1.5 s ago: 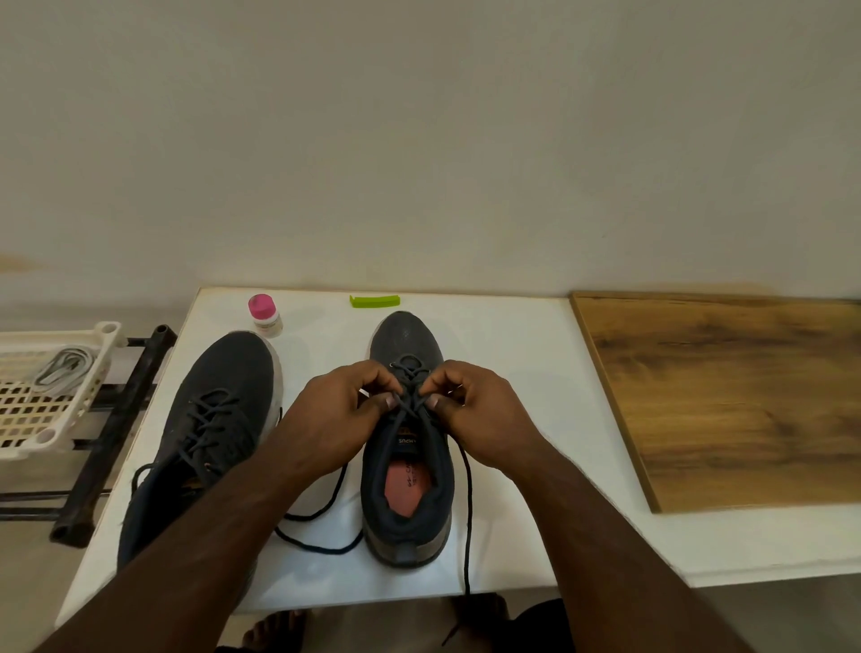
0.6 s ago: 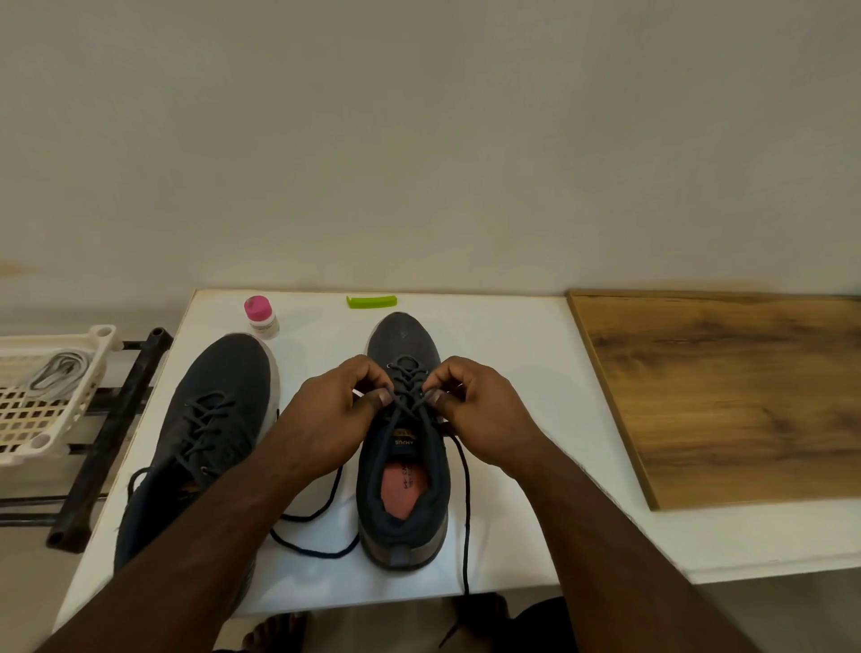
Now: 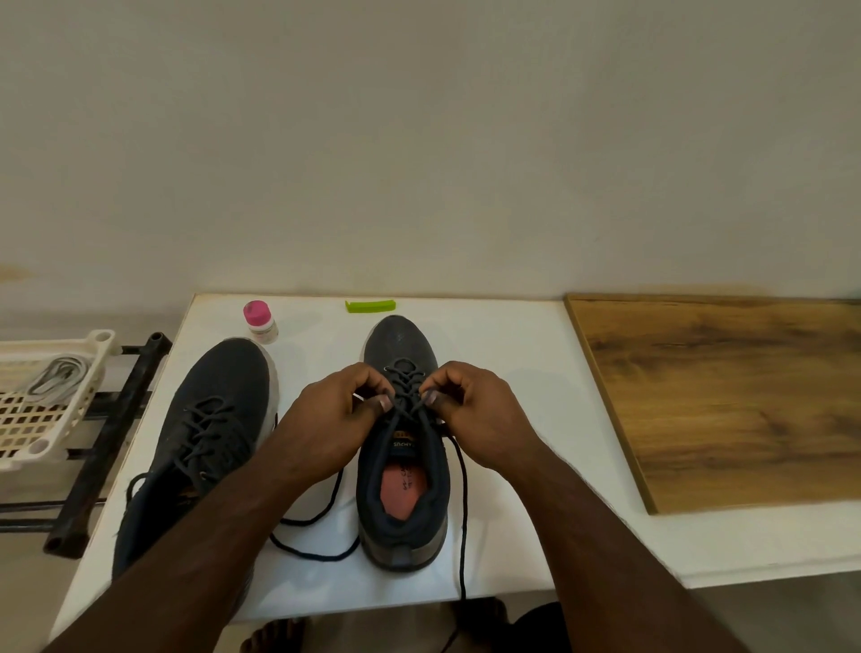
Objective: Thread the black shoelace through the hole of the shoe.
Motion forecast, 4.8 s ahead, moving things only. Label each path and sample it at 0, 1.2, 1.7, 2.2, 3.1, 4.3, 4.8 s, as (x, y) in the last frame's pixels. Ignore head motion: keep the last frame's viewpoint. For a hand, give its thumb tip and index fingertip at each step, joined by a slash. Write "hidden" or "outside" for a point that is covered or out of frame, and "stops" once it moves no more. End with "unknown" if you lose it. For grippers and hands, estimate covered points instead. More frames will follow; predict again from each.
black shoelace: (405, 397) (401, 411) (401, 413) (403, 415) (470, 513) (449, 266) (427, 257)
left hand: (386, 393)/(391, 397) (353, 428)/(374, 415) (355, 431)/(367, 433) (338, 418)/(345, 422) (285, 204)/(409, 155) outside outside
right hand: (428, 394)/(421, 396) (444, 425)/(425, 411) (443, 426)/(430, 421) (460, 405)/(454, 415) (620, 179)/(560, 132) outside (386, 253)/(399, 214)

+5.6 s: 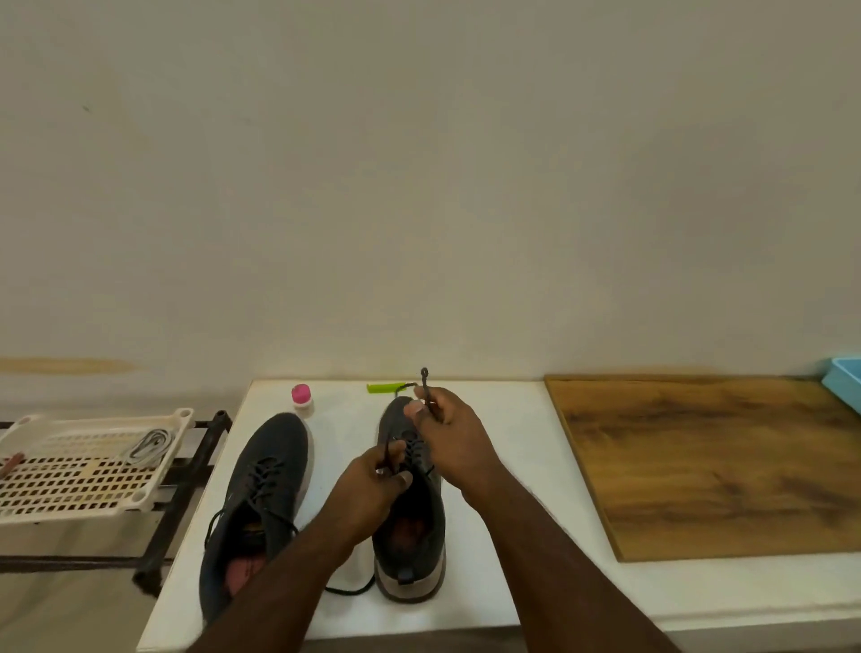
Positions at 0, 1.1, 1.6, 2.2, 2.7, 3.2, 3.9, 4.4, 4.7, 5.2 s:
black shoelace: (416, 438) (413, 456) (406, 459) (405, 454) (406, 459) (407, 460) (418, 456) (414, 472) (412, 476) (409, 480)
left hand: (407, 473)/(409, 448) (397, 446)/(409, 427) (394, 453)/(406, 443) (395, 448)/(407, 444) (394, 448)/(402, 455) (392, 446)/(397, 457) (399, 446)/(394, 472) (385, 469)/(354, 493) (382, 459)/(369, 468) (379, 459)/(372, 483)
right hand: (420, 407)/(414, 401) (423, 454)/(413, 445) (407, 459)/(414, 433) (402, 468)/(407, 436) (422, 466)/(414, 436) (422, 463)/(419, 445) (483, 416)/(485, 409) (504, 434)/(500, 434) (483, 441)/(490, 431) (440, 462)/(456, 460)

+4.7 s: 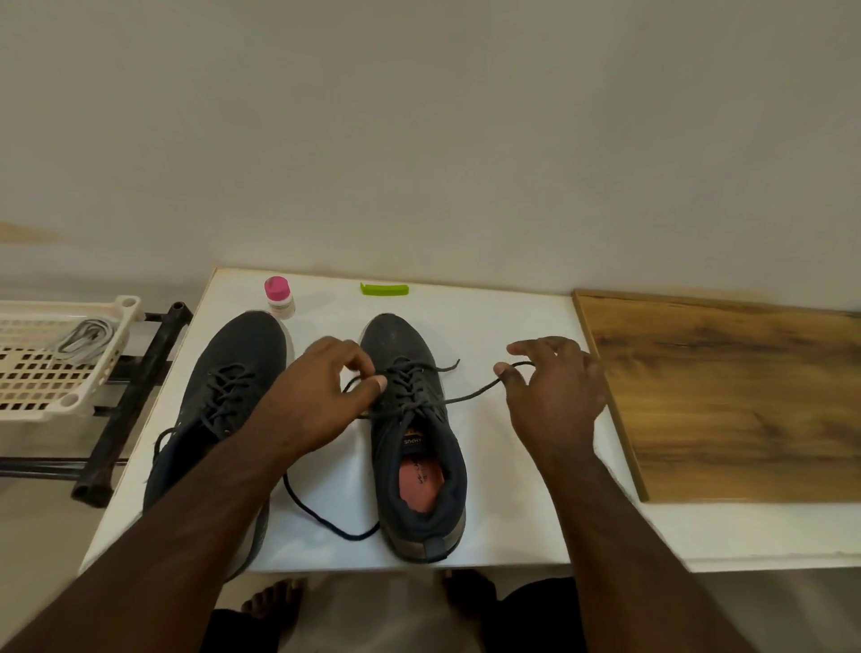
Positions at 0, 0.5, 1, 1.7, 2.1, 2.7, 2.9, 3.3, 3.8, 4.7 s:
black shoelace: (416, 399) (411, 403) (412, 405) (413, 407) (422, 409) (446, 271) (449, 243) (437, 245) (438, 257) (459, 293)
left hand: (379, 377)/(362, 387) (375, 375)/(364, 403) (351, 351)/(367, 352) (356, 343)/(372, 353) (347, 212)/(367, 190) (456, 12)/(484, 14) outside outside (479, 75)/(517, 99) (526, 130)/(533, 181)
right hand: (506, 363)/(515, 351) (452, 385)/(469, 383) (508, 371)/(515, 356) (535, 334)/(548, 318) (566, 194)/(557, 165) (495, 34)/(489, 27) (486, 36)/(482, 1) (515, 32)/outside (566, 40)/(512, 46) (562, 158)/(545, 215)

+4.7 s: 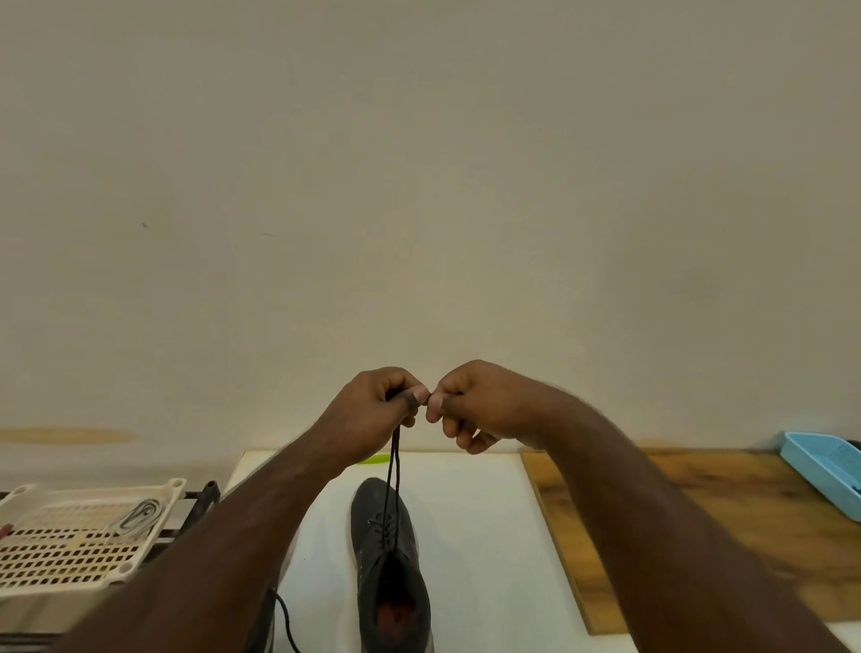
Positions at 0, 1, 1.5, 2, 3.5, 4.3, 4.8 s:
black shoelace: (396, 458) (420, 506) (397, 520) (403, 556) (385, 541) (386, 541) (278, 539)
left hand: (419, 387)/(424, 406) (395, 495)/(406, 497) (401, 541)/(400, 524) (384, 541)/(400, 528) (384, 574)/(380, 540) (383, 574)/(376, 544) (319, 557)/(336, 525)
right hand: (434, 397)/(431, 420) (419, 486)/(403, 509) (403, 496)/(397, 502) (404, 543)/(394, 561) (398, 557)/(405, 545) (394, 545)/(407, 540) (397, 569)/(397, 559)

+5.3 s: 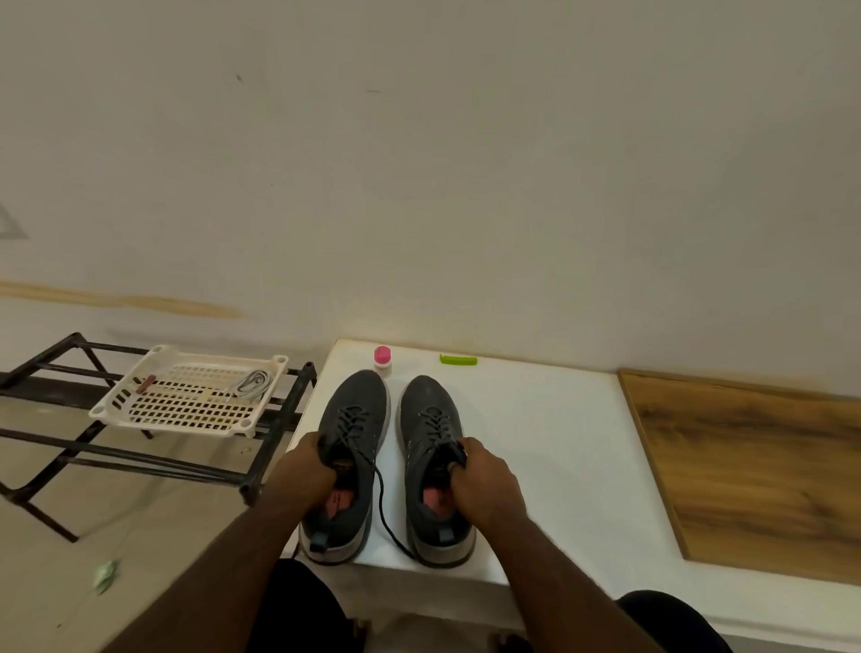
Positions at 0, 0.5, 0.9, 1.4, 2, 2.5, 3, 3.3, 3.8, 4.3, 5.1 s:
dark grey sneaker: (433, 469) (417, 469) (367, 444) stops
dark grey sneaker: (344, 464) (350, 396) (409, 396) (493, 470) (480, 483) stops
black shoelace: (351, 428) (351, 428) (351, 428) (351, 428) (482, 451) (483, 454) (480, 450) (478, 452) (481, 450) stops
left hand: (344, 465)/(330, 447) (308, 379)/(325, 371) (366, 373)/(384, 370) (459, 450)/(466, 437) (456, 468)/(455, 456) (447, 456)/(449, 458) (464, 426)/(476, 413) (464, 426)/(474, 428) (467, 429)/(475, 427) (466, 426)/(475, 423) (466, 422)/(474, 425)
right hand: (456, 456)/(455, 449) (430, 466)/(435, 453) (439, 448)/(432, 441) (521, 453)/(507, 446) (517, 465)/(512, 466) (549, 453)/(555, 457) (507, 433)/(490, 421) (499, 432)/(485, 431) (502, 428)/(489, 428) stops

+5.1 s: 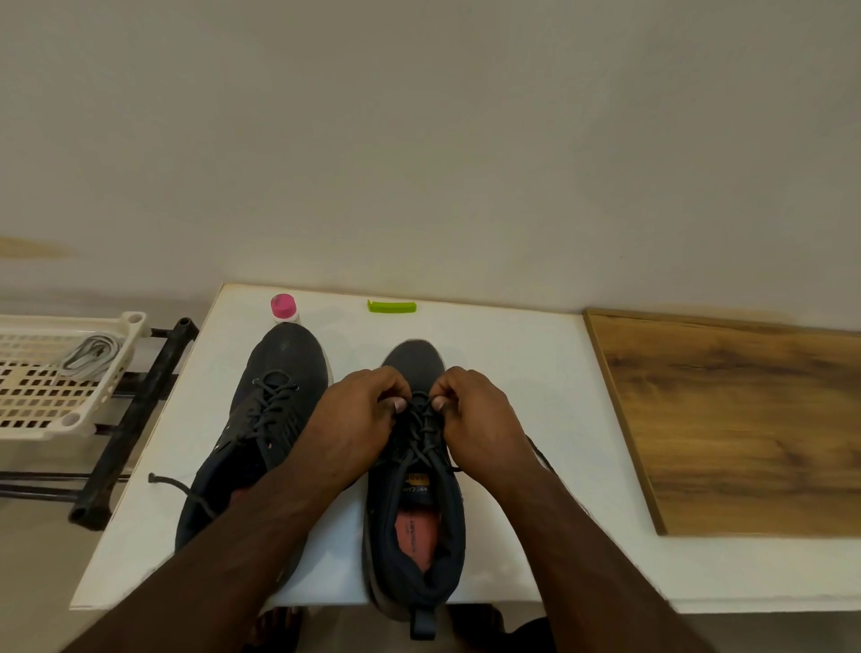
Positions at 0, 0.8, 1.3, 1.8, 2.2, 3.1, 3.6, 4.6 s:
left hand: (397, 399)/(407, 403) (398, 405)/(409, 410) (393, 401)/(411, 392) (392, 396)/(405, 383) (393, 392)/(407, 382) (397, 398)/(405, 397) (395, 397)/(409, 393) (393, 398)/(402, 400)

